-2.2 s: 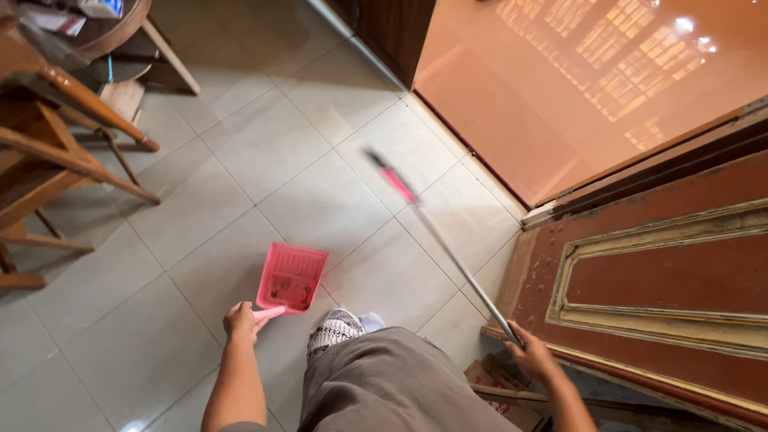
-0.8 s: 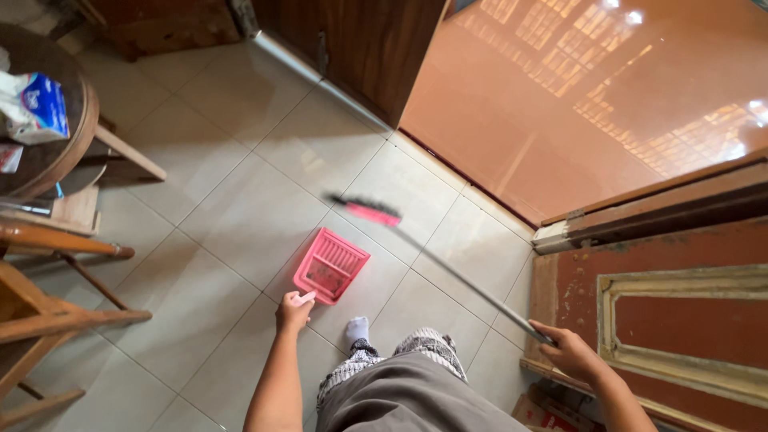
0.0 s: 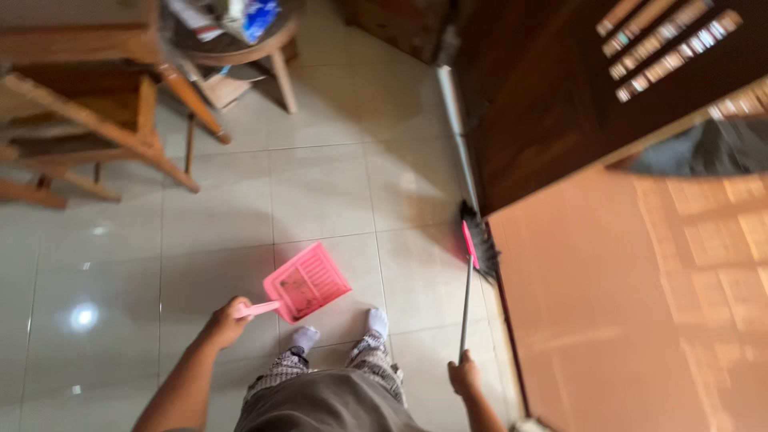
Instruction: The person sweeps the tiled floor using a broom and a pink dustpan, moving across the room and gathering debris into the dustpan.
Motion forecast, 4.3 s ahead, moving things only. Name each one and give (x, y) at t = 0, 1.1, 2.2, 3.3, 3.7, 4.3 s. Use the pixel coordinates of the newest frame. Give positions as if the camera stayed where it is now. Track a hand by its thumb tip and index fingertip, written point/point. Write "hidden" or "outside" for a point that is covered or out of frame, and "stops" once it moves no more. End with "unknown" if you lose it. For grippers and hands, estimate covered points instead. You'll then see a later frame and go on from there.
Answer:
pink long-handled dustpan: (305, 284) outside outside (109, 406) (103, 346) (95, 269)
pink and black broom with grey handle: (469, 270) (351, 379) outside (326, 275) (335, 233) (280, 191)
left hand: (258, 313)/(253, 301) outside outside outside outside (48, 361)/(31, 361)
right hand: (444, 354)/(466, 333) (302, 387)/(306, 392) outside (287, 335)/(293, 336) (339, 287)/(346, 293) (293, 235)/(306, 241)

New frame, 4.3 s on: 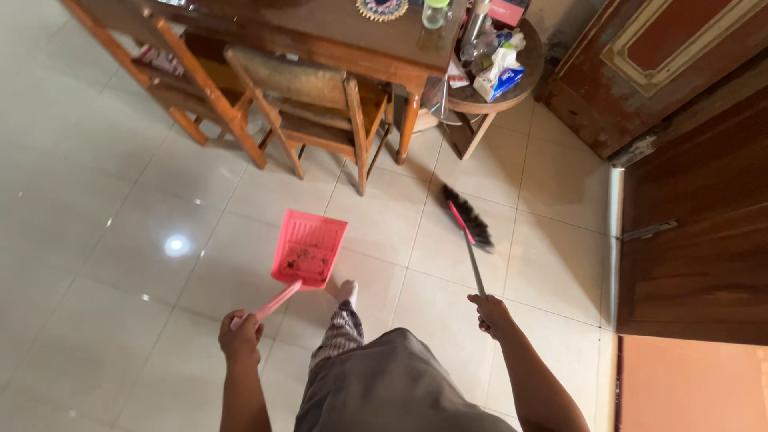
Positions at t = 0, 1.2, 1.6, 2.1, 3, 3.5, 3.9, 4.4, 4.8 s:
pink long-handled dustpan: (307, 252) (295, 220) (307, 223) (294, 242) (322, 310) (245, 365) (187, 395) outside outside
pink and black broom with grey handle: (469, 246) (425, 230) (438, 168) (425, 230) (471, 347) (428, 371) (359, 404) outside outside
left hand: (254, 314)/(243, 307) (225, 266)/(221, 257) (223, 279)/(218, 269) (243, 285)/(237, 277) (243, 334)/(238, 326) (131, 423)/(127, 410) outside outside outside
right hand: (467, 290)/(475, 300) (449, 306)/(448, 304) (434, 203)/(430, 207) (434, 292)/(425, 307) outside outside outside outside outside

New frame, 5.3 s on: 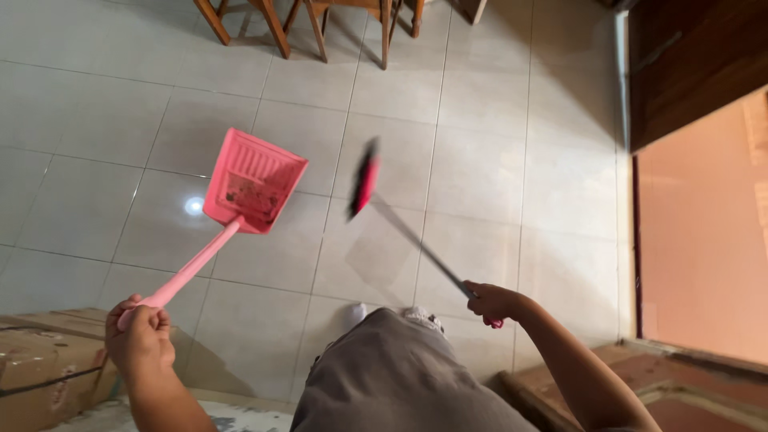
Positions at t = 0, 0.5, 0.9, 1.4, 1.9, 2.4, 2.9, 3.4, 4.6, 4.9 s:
pink long-handled dustpan: (252, 186) (285, 174) (269, 190) (195, 182) (172, 231) (102, 247) (127, 225) (152, 140) (60, 128) (45, 126)
pink and black broom with grey handle: (402, 226) (369, 267) (442, 196) (276, 258) (362, 221) (260, 214) (207, 203) (343, 106) (116, 66) (91, 41)
left hand: (151, 309)/(129, 302) (182, 296)/(170, 297) (188, 322)/(169, 323) (135, 337)/(118, 339) (125, 394)/(111, 391) (93, 423)/(73, 429) (66, 396)/(41, 404) (90, 271)/(75, 274) (39, 237)/(38, 236) (4, 196)/outside
right hand: (468, 299)/(463, 288) (465, 269)/(449, 256) (516, 237)/(507, 221) (375, 260)/(365, 253) (446, 228)/(438, 224) (355, 235)/(345, 225) (265, 206)/(264, 204) (366, 156)/(364, 165) (163, 54)/(163, 63) (150, 26)/(148, 32)

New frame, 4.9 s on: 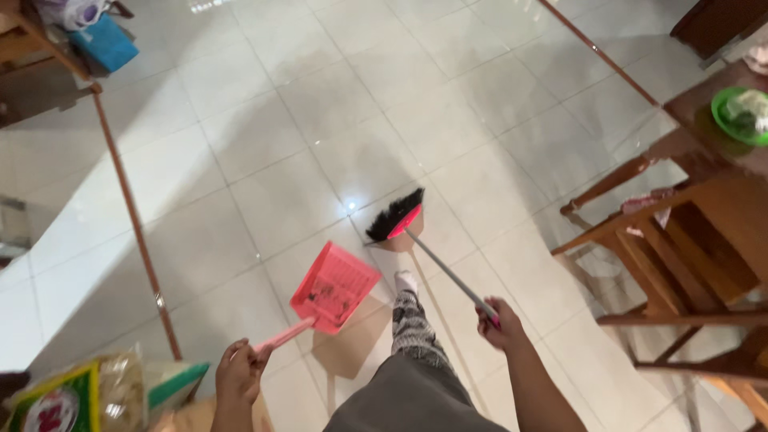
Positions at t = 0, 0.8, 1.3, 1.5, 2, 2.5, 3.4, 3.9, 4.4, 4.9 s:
pink long-handled dustpan: (332, 292) (333, 179) (355, 110) (356, 77) (360, 30) outside outside outside outside outside
pink and black broom with grey handle: (430, 252) (422, 144) (402, 84) (398, 63) (411, 32) outside outside outside outside (461, 13)
left hand: (253, 345)/(246, 342) (282, 193)/(283, 196) (305, 112)/(306, 117) (303, 78)/(305, 83) (295, 21)/(294, 29) outside outside outside outside outside
right hand: (489, 295)/(483, 299) (463, 177)/(464, 170) (441, 107)/(437, 107) (439, 82)/(435, 82) (448, 50)/(447, 51) (459, 18)/(459, 20) outside outside outside (438, 37)/(430, 31)

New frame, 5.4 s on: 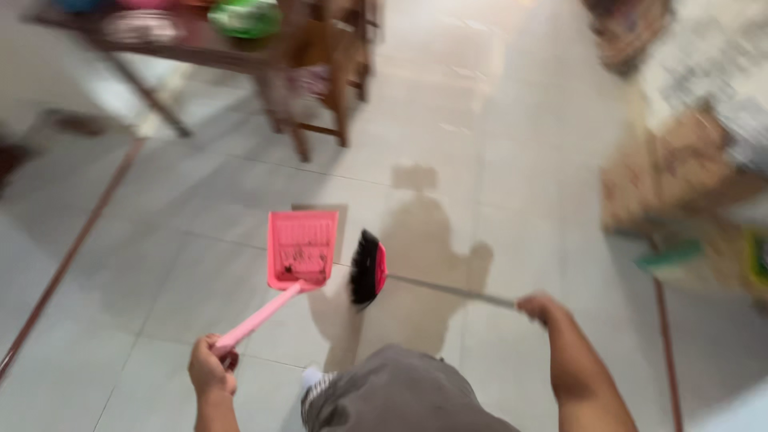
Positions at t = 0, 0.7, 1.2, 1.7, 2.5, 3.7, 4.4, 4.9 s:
pink long-handled dustpan: (301, 253) (394, 209) (417, 148) (480, 76) (451, 23) (415, 22) (456, 39) (483, 12)
pink and black broom with grey handle: (426, 284) (500, 191) (515, 175) (528, 138) (513, 45) outside (525, 60) outside
left hand: (209, 341)/(216, 339) (289, 239)/(294, 239) (344, 154)/(345, 158) (384, 79)/(387, 83) (390, 24)/(391, 29) (418, 72)/(415, 76) (491, 105)/(483, 106) (483, 76)/(478, 76)
right hand: (502, 301)/(506, 305) (519, 229)/(520, 240) (528, 232)/(531, 226) (549, 191)/(547, 183) (551, 78)/(548, 84) outside/(513, 2) (583, 5)/(575, 13) outside

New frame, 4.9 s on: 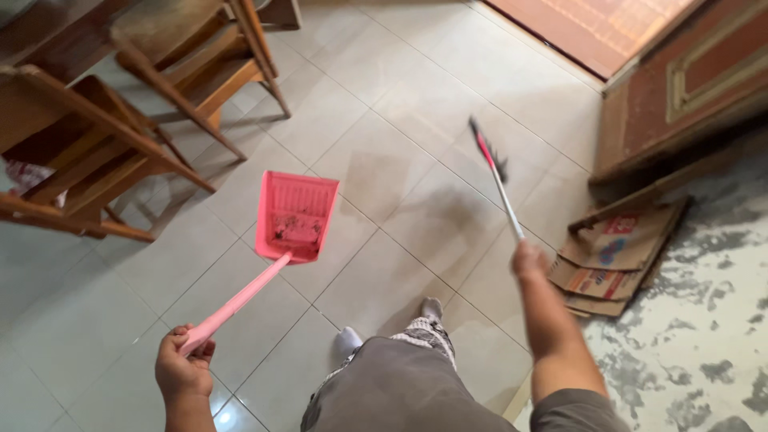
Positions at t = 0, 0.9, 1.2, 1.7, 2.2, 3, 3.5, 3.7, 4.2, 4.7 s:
pink long-handled dustpan: (295, 221) (432, 152) (417, 128) (330, 43) (316, 32) (362, 48) (383, 84) (360, 90) (389, 87) (423, 86)
pink and black broom with grey handle: (499, 184) (465, 251) (499, 173) (427, 110) (324, 150) (506, 93) (466, 134) (466, 89) (571, 102) (559, 99)
left hand: (181, 340)/(183, 332) (313, 211)/(312, 208) (297, 197)/(297, 192) (255, 140)/(253, 133) (233, 136)/(233, 131) (286, 106)/(286, 103) (274, 138)/(278, 134) (267, 128)/(271, 128) (321, 107)/(322, 112) (389, 78)/(382, 83)
right hand: (520, 239)/(527, 245) (553, 255)/(549, 254) (555, 204)/(556, 204) (481, 177)/(482, 171) (399, 154)/(394, 155) (535, 170)/(541, 171) (480, 172)/(483, 180) (466, 137)/(468, 143) (542, 170)/(559, 166) (520, 124)/(523, 120)

